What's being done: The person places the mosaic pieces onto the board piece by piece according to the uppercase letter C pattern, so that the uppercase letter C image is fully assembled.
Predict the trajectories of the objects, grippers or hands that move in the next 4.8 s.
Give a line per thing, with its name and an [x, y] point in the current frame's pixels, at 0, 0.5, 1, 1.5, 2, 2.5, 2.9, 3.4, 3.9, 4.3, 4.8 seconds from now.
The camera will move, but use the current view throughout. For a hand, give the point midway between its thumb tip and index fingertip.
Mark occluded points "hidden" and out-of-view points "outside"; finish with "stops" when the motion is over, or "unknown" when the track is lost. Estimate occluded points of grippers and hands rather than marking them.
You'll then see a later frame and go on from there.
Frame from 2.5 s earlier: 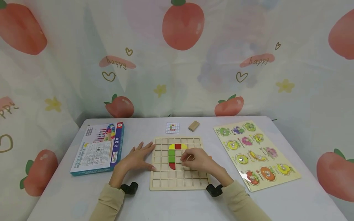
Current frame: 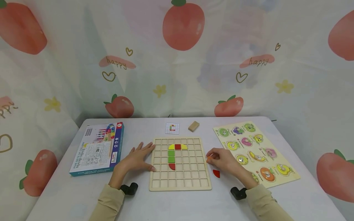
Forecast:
orange square mosaic tile: [209, 159] [205, 160] [197, 160] [188, 161] [180, 165] stops
right hand: [213, 158] [210, 158] [203, 159] [195, 161] [187, 164] [186, 166] [187, 166] [195, 166] [207, 167] [215, 167] [220, 172]

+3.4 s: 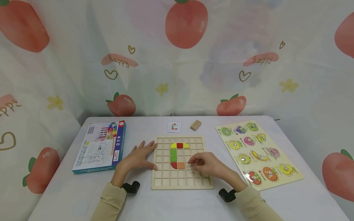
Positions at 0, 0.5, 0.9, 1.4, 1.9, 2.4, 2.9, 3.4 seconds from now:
red quarter-circle mosaic tile: [219, 173] [219, 173] [219, 173] [218, 171] [217, 171] [213, 165] [202, 164] [193, 164]
right hand: [197, 165] [209, 167] [217, 167] [222, 171] [222, 172] [218, 166] [208, 162] [199, 163]

